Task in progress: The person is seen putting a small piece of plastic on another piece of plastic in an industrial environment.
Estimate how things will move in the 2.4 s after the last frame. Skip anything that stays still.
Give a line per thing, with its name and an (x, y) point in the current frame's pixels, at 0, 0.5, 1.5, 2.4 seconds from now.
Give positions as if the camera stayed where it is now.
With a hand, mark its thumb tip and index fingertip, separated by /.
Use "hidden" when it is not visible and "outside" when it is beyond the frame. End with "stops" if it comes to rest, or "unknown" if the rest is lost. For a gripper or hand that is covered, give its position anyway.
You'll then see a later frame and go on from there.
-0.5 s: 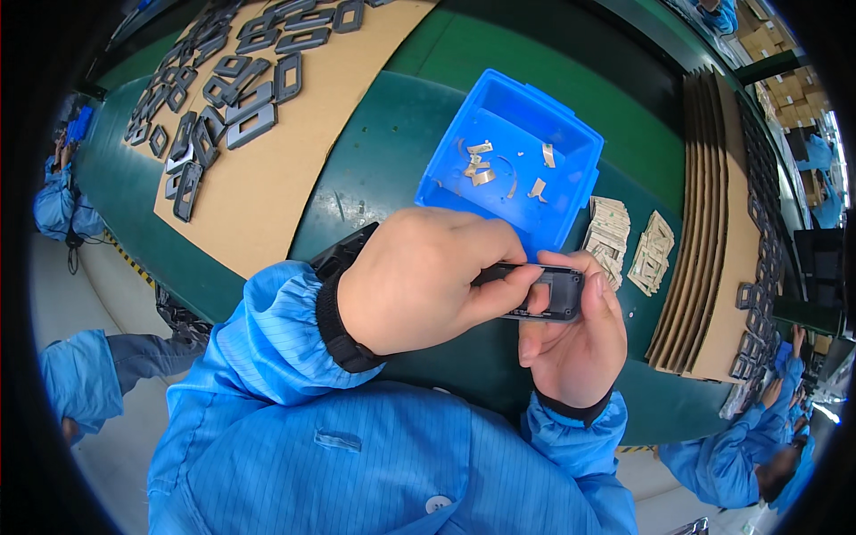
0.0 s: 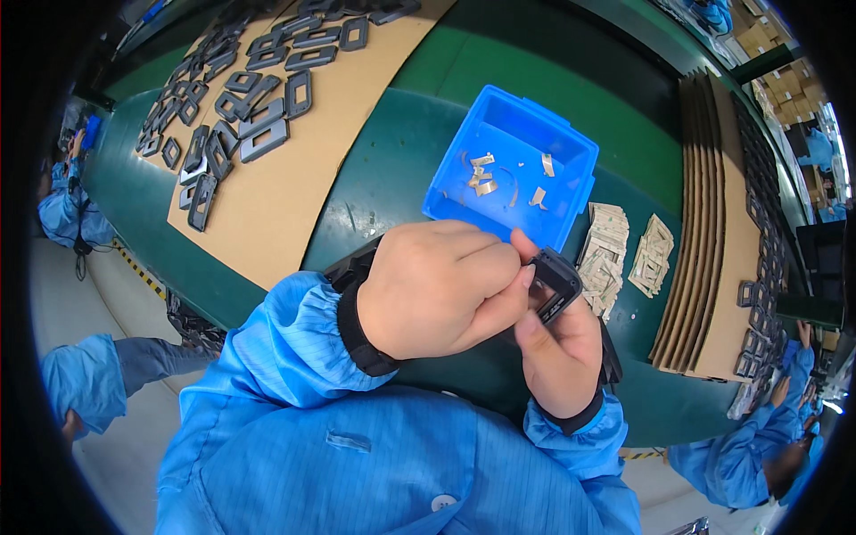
black plastic frame housing: (550, 285) (550, 286) (565, 289) (536, 259)
left hand: (520, 278)/(492, 281) (521, 272)/(513, 261) (537, 280)/(534, 266) (515, 280)/(512, 272)
right hand: (527, 300)/(527, 239) (560, 290)/(562, 265) (548, 284)/(562, 243) (528, 302)/(544, 262)

